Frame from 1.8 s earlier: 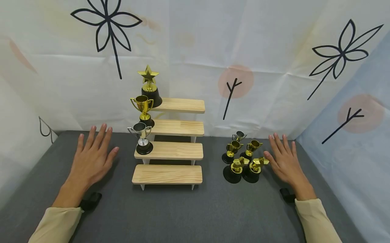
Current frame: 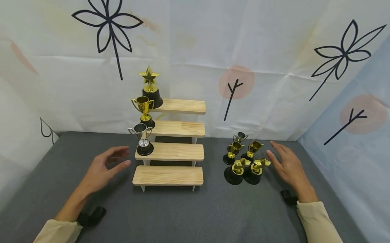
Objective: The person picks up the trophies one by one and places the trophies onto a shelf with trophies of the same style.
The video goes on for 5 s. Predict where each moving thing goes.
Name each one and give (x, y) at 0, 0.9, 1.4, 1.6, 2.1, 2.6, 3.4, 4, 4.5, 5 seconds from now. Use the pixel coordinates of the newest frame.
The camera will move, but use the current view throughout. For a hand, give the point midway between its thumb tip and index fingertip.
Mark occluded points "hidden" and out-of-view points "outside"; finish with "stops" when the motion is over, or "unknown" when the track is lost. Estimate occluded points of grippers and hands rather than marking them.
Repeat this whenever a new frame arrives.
left hand: (128, 155) (135, 177) stops
right hand: (269, 148) (268, 151) (268, 150) (269, 152) (263, 164) (256, 170) (255, 172) (255, 171) (255, 171) (257, 169)

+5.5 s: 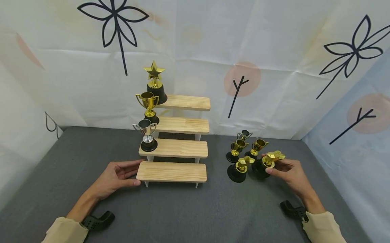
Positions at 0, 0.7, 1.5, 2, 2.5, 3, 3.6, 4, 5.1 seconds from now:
gold star trophy with black base: (268, 163) (274, 155) (272, 132) (258, 120) (244, 110) (229, 99) (213, 91) (202, 87) (188, 91)
right hand: (265, 163) (272, 155) (270, 133) (255, 121) (242, 111) (227, 100) (210, 93) (198, 89) (185, 90)

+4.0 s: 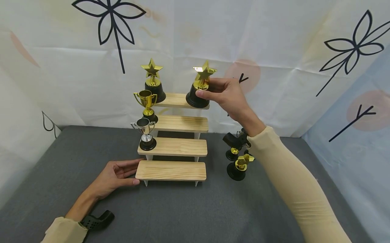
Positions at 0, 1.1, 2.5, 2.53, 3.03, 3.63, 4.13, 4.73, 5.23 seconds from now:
gold star trophy with black base: (201, 85) (187, 89) (177, 85) stops
right hand: (196, 87) (183, 88) (175, 85) (175, 85) (174, 84) (176, 84) (184, 83) (199, 86) (213, 95)

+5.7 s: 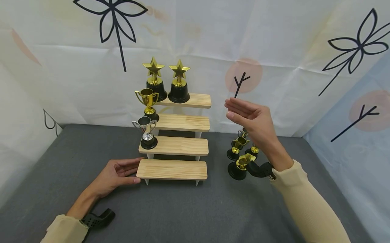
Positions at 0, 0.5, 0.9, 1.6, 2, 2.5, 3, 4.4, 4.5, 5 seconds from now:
right hand: (229, 107) (241, 121) (246, 132) (251, 146) (250, 152) (246, 157) (241, 162) (238, 166) stops

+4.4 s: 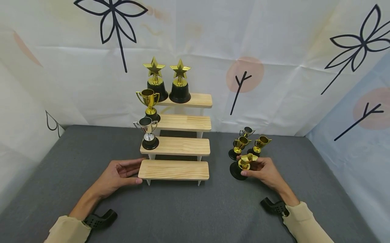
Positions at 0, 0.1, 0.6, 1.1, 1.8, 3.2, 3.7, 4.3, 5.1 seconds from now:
gold star trophy with black base: (243, 165) (243, 165) (243, 165) (243, 164) (244, 162) (251, 150) (248, 141) (238, 130) (228, 112)
right hand: (240, 166) (241, 166) (241, 166) (240, 166) (241, 163) (249, 151) (245, 144) (234, 132) (224, 114)

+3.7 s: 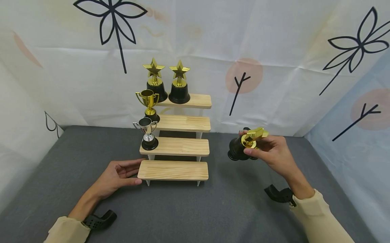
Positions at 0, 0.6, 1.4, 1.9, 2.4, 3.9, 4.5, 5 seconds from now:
gold star trophy with black base: (247, 142) (237, 131) (227, 113) (221, 104) (214, 97) (204, 89) stops
right hand: (244, 144) (233, 133) (223, 114) (216, 105) (209, 99) (199, 89) stops

